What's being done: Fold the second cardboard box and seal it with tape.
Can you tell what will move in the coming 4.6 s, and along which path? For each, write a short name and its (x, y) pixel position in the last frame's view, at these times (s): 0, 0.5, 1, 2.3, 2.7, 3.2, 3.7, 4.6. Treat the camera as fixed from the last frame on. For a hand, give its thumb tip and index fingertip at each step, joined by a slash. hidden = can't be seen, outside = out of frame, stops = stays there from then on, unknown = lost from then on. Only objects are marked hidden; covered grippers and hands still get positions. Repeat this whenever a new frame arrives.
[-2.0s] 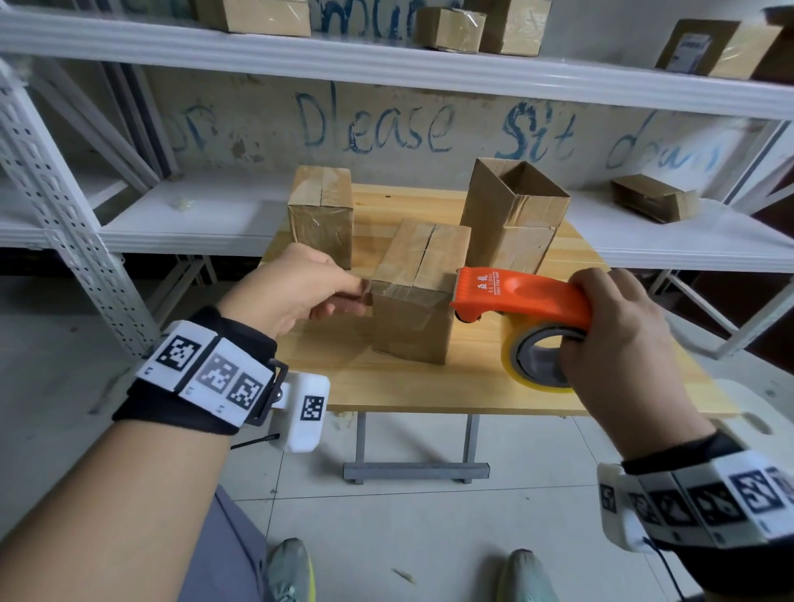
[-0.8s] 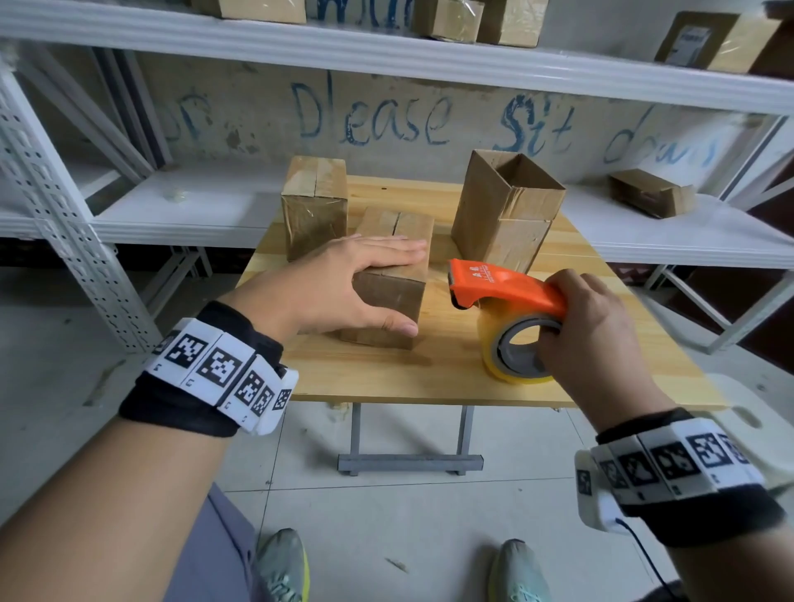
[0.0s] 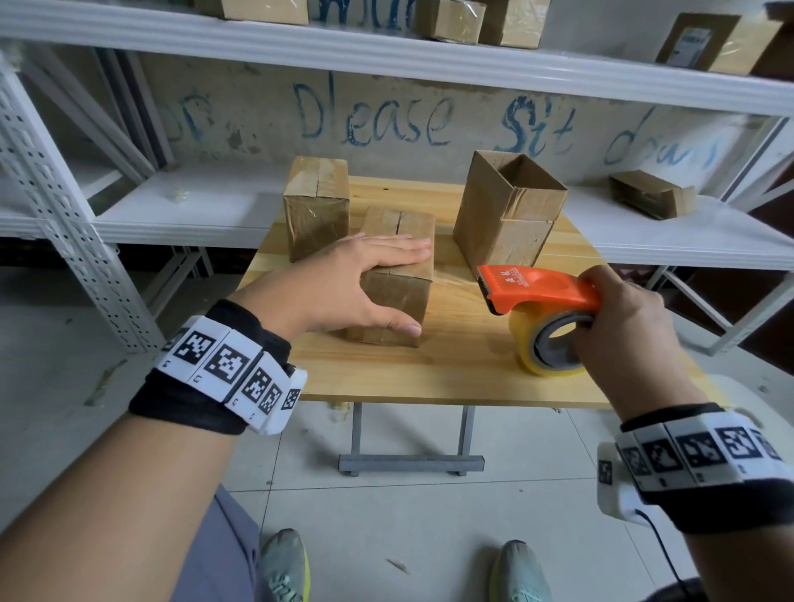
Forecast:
orange tape dispenser with tape roll: (542, 313) (548, 313) (506, 312) (512, 307) (530, 326) (541, 316) stops
left hand: (423, 331)/(436, 245) (417, 325)/(435, 246) (430, 339)/(438, 247) (440, 332)/(445, 247) (418, 262)/(439, 242) (431, 285)/(442, 245) (406, 286)/(444, 246) (375, 296)/(445, 244)
right hand: (595, 337)/(583, 304) (598, 341)/(587, 302) (557, 300)/(546, 279) (533, 278)/(522, 273) (543, 325)/(575, 329) (517, 292)/(501, 302) (463, 309)/(443, 319) (421, 299)/(426, 319)

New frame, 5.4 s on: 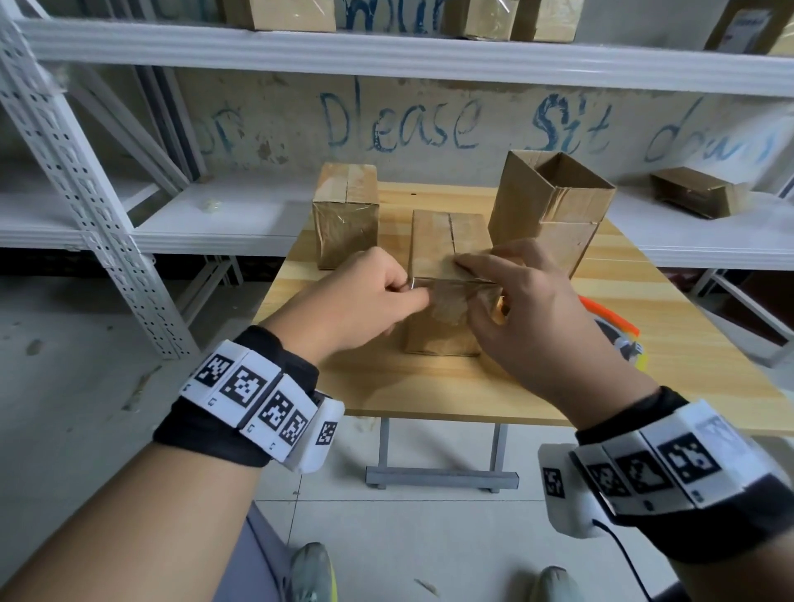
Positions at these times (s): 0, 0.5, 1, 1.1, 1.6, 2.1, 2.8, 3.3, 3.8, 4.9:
small closed cardboard box: (448, 283) (447, 282) (446, 281) (447, 280) (442, 281) (440, 281) (439, 282) (438, 281) (438, 280) (441, 305)
orange tape dispenser with tape roll: (602, 329) (602, 329) (602, 329) (602, 329) (602, 329) (602, 329) (602, 329) (602, 329) (602, 329) (569, 334)
left hand: (431, 290)/(384, 323) (416, 284)/(377, 300) (426, 283)/(378, 314) (424, 286)/(381, 320) (423, 287)/(424, 255) (416, 291)/(420, 254) (419, 313)/(419, 258) (422, 323)/(413, 266) (413, 322)/(409, 254) (352, 285)/(427, 232)
right hand: (472, 299)/(460, 252) (471, 306)/(455, 256) (470, 309)/(459, 254) (471, 308)/(458, 254) (474, 311)/(451, 255) (473, 317)/(449, 254) (472, 318)/(445, 256) (471, 319)/(445, 254) (468, 322)/(442, 252) (563, 310)/(577, 301)

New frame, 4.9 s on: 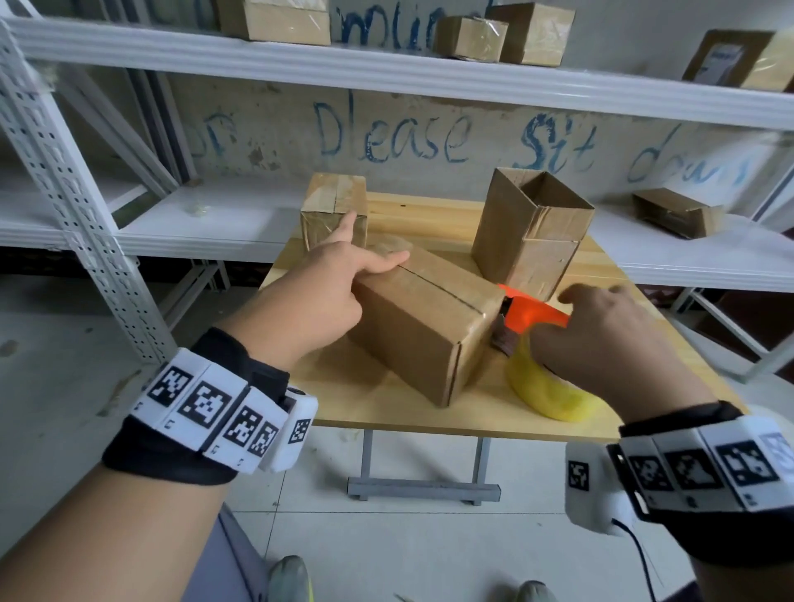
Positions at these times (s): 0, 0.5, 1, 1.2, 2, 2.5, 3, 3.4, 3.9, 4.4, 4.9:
small closed cardboard box: (424, 319) (434, 327) (416, 289) (414, 288) (418, 283) stops
orange tape dispenser with tape roll: (546, 351) (537, 352) (517, 306) (509, 292) (497, 281) (497, 289) (508, 281) (547, 286) (553, 287) (546, 290) (551, 294)
left hand: (337, 296)/(413, 246) (473, 319)/(447, 265) (390, 299)/(433, 263) (392, 290)/(419, 257) (378, 218)/(413, 225) (394, 263)/(353, 232) (379, 253)/(347, 231) (347, 241)/(288, 217) (361, 247)/(313, 235) (356, 247)/(299, 231) (366, 264)/(341, 258)
right hand: (543, 327)/(557, 318) (561, 349)/(590, 358) (525, 301)/(557, 308) (516, 286)/(549, 277) (510, 319)/(514, 239) (513, 323)/(512, 252) (543, 313)/(528, 249) (594, 315)/(571, 253) (597, 316)/(578, 251) (578, 325)/(564, 255) (574, 326)/(565, 259)

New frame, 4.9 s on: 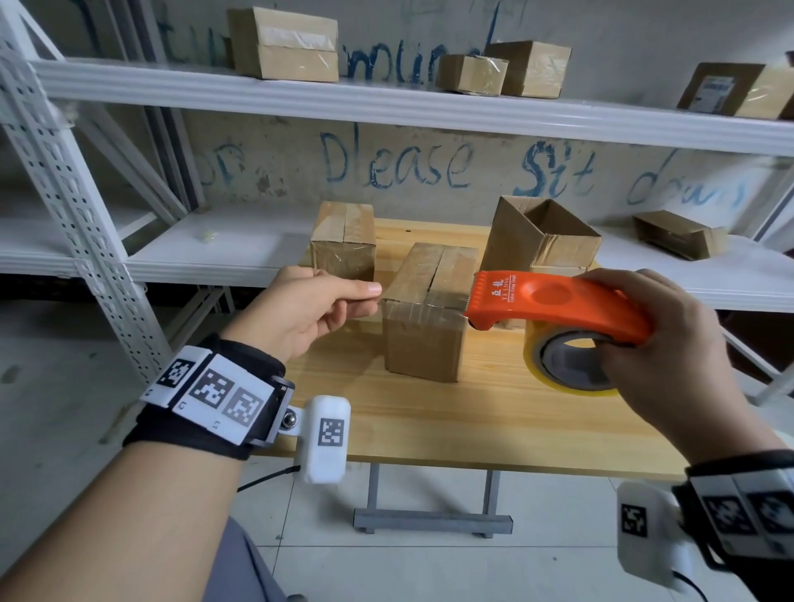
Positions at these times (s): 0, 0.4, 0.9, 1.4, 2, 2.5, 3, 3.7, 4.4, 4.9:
small closed cardboard box: (429, 312) (429, 312) (429, 312) (430, 314) (441, 316) (443, 317) (445, 317) (447, 313) (443, 309) (449, 305)
orange tape dispenser with tape roll: (566, 325) (557, 335) (561, 335) (547, 339) (567, 354) (583, 357) (594, 363) (559, 353) (537, 323) (497, 351)
left hand: (376, 293)/(352, 287) (377, 295)/(374, 291) (339, 291)/(373, 282) (434, 303)/(446, 270) (464, 328)/(468, 289) (453, 322)/(466, 289) (453, 327)/(465, 289) (473, 342)/(470, 285) (484, 340)/(461, 287) (482, 332)/(468, 288)
right hand: (588, 356)/(577, 288) (586, 362)/(568, 298) (593, 365)/(574, 299) (584, 363)/(561, 305) (609, 376)/(596, 335) (626, 382)/(612, 344) (644, 390)/(630, 356) (603, 340)/(590, 320) (563, 295)/(550, 288) (513, 306)/(506, 310)

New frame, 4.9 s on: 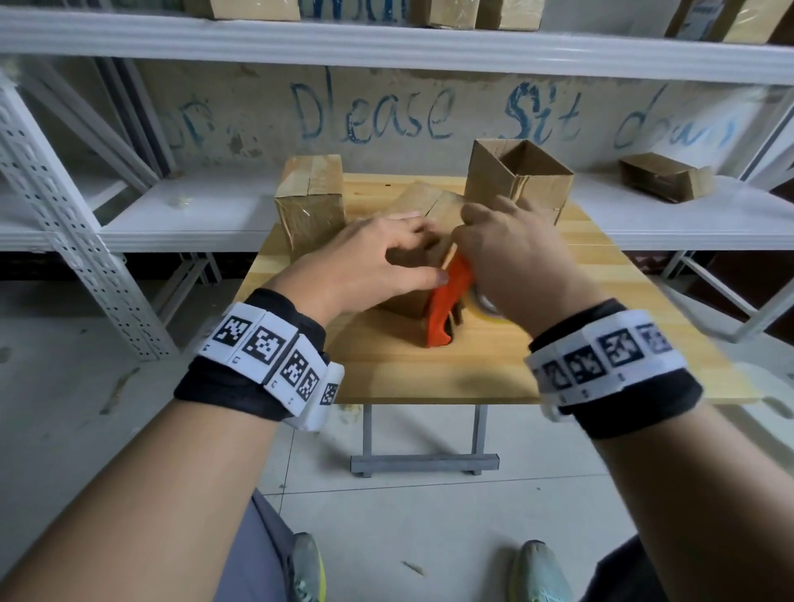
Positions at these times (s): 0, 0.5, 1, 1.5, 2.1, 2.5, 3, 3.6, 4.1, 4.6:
small closed cardboard box: (416, 248) (400, 254) (403, 258) (403, 258) (397, 258) (397, 259) (398, 260) (402, 261) stops
orange tape dispenser with tape roll: (463, 289) (524, 299) (546, 292) stops
left hand: (449, 273)/(438, 233) (410, 238)/(420, 217) (432, 266)/(417, 243) (435, 260)/(422, 240) (361, 265)/(419, 242) (360, 277)/(409, 240) (369, 268)/(407, 241) (376, 267)/(408, 243) stops
right hand: (480, 247)/(474, 251) (536, 297)/(567, 305) (502, 269)/(482, 262) (456, 289)/(436, 297) (432, 272)/(439, 290) (422, 265)/(435, 293) (423, 266)/(434, 296) (409, 266)/(435, 304) (405, 264)/(435, 304) (405, 262)/(443, 301)

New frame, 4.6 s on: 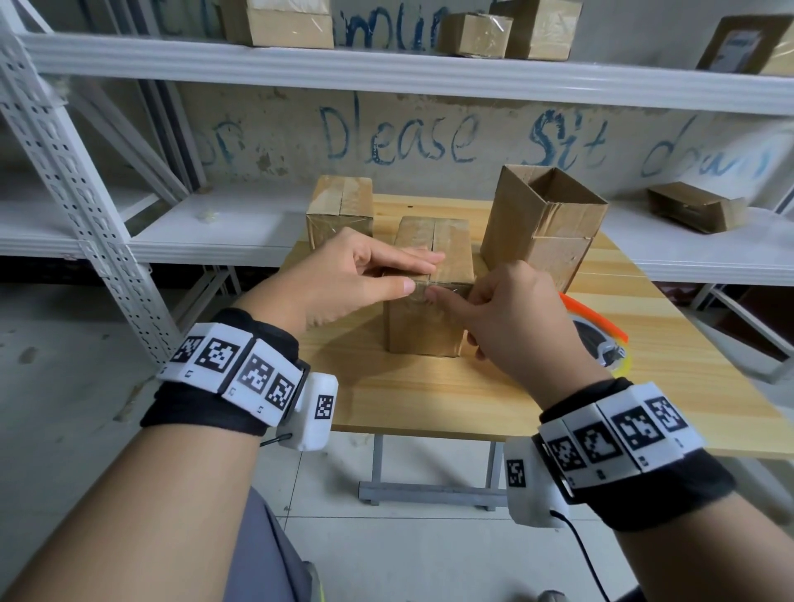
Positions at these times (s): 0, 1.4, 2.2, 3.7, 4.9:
small closed cardboard box: (429, 285) (428, 289) (430, 289) (432, 297) (412, 281)
left hand: (404, 291)/(432, 271) (398, 285)/(425, 257) (391, 273)/(412, 241) (375, 267)/(401, 238) (399, 293)/(423, 244)
right hand: (430, 288)/(468, 329) (436, 295)/(445, 292) (479, 287)/(481, 234) (465, 324)/(465, 296) (449, 283)/(443, 267)

